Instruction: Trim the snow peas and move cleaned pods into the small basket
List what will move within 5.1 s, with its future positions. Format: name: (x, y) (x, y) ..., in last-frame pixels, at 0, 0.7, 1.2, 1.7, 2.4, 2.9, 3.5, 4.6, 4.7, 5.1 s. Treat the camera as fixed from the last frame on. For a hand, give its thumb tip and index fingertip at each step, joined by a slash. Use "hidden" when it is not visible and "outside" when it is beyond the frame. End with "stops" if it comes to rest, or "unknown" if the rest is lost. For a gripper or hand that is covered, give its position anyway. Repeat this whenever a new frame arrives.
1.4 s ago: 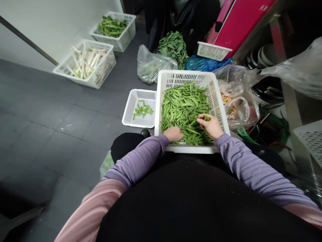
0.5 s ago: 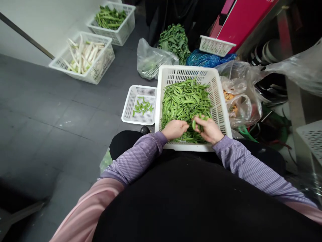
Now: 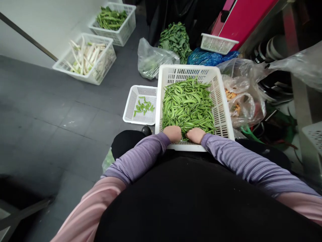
handful of green snow pea pods: (209, 121) (204, 127) (215, 124) (213, 123) (209, 122) (206, 125) (202, 129) (210, 128) stops
left hand: (180, 134)/(177, 135) (188, 125)/(190, 129) (181, 138)/(182, 135) (185, 130)/(183, 135) (187, 130)/(184, 136) (181, 140)/(182, 140) (191, 126)/(192, 127) (183, 134)/(184, 137) (182, 135)/(184, 137) (189, 134)/(188, 139)
right hand: (190, 138)/(189, 141) (196, 128)/(198, 128) (208, 118)/(212, 118) (196, 141)/(197, 140) (207, 113)/(208, 118) (189, 127)/(189, 124) (193, 122)/(198, 124) (200, 125)/(201, 124) (201, 125)/(202, 124) (199, 126)/(197, 123)

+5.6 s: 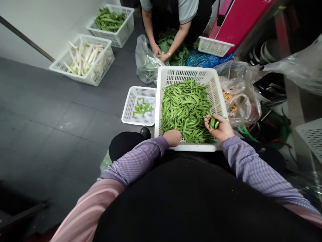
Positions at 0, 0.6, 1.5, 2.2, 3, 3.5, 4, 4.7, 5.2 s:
handful of green snow pea pods: (214, 123) (193, 123) (213, 124) (191, 128) (193, 125) (197, 127) (219, 124) (196, 124) (189, 128)
left hand: (178, 138)/(180, 140) (185, 127)/(184, 129) (189, 133)/(189, 127) (183, 121)/(183, 128) (183, 127)/(184, 131) (187, 127)/(188, 130) (177, 134)/(179, 133) (188, 127)/(185, 132) (174, 136)/(172, 135)
right hand: (210, 115)/(211, 118) (189, 123)/(185, 121) (204, 121)/(204, 119) (187, 120)/(189, 122) (190, 125)/(189, 124) (192, 127)/(190, 126) (207, 123)/(210, 123) (185, 131)/(188, 129) unknown

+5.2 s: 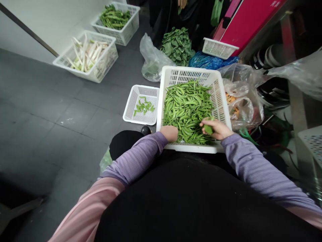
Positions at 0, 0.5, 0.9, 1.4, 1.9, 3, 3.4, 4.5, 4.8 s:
handful of green snow pea pods: (190, 128) (185, 131) (209, 129) (202, 135) (206, 140) (202, 129) (205, 130) (211, 132) (210, 127)
left hand: (175, 136)/(174, 135) (178, 138)/(176, 139) (194, 135)/(192, 137) (193, 142)/(191, 144) (183, 132)/(187, 126) (186, 131)/(184, 135) (181, 136)/(180, 137) (184, 136)/(187, 126) (189, 135)/(184, 138)

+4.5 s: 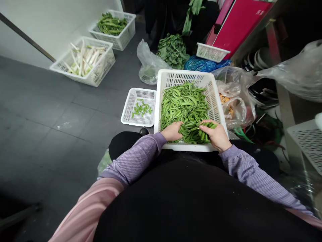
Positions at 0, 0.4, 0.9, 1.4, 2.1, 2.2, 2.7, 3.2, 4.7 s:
handful of green snow pea pods: (207, 132) (206, 127) (203, 129) (167, 99) (142, 109) stops
handful of green snow pea pods: hidden hidden hidden hidden hidden hidden (188, 126) (197, 121) hidden
left hand: (181, 136)/(184, 126) (186, 135)/(182, 138) (187, 131)/(185, 133) (181, 141)/(181, 141) (178, 138)/(177, 140) (179, 133)/(178, 136) (183, 127)/(186, 131) (176, 139)/(176, 137) (181, 137)/(179, 139)
right hand: (199, 126)/(201, 124) (196, 129)/(194, 124) (200, 120)/(200, 122) (157, 91)/(159, 94) (185, 124)/(183, 126) (185, 124)/(184, 126) (188, 124)/(185, 126) (199, 118)/(200, 117) (197, 124)/(196, 124)

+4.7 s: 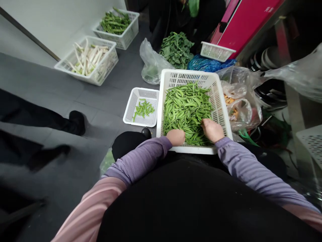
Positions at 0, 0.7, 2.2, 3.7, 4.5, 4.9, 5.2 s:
handful of green snow pea pods: hidden (198, 131) (195, 142) (200, 127) (203, 141) stops
left hand: (184, 138)/(182, 140) (193, 136)/(191, 139) (192, 143)/(188, 144) (194, 133)/(191, 135) (192, 141)/(195, 132) (189, 137)/(188, 139) (188, 136)/(187, 139)
right hand: (200, 125)/(199, 125) (193, 127)/(198, 128) (193, 144)/(194, 144) (194, 125)/(200, 126) (198, 140)/(198, 139) stops

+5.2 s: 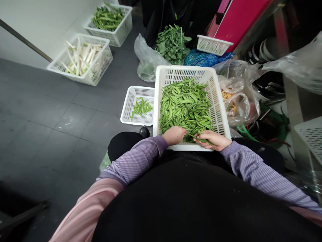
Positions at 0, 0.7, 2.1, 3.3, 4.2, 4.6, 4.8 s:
handful of green snow pea pods: (202, 140) (192, 137) (198, 128) (215, 124) (204, 127) stops
left hand: (185, 134)/(184, 137) (187, 136)/(188, 137) (186, 130)/(186, 133) (182, 139)/(182, 142) (188, 130)/(190, 134) (188, 131)/(188, 134) (186, 136)/(185, 140)
right hand: (196, 139)/(196, 138) (188, 139)/(191, 142) (190, 130)/(192, 129) (216, 115)/(214, 120) (199, 127)/(197, 127) (193, 130)/(194, 130) (194, 128)/(197, 127)

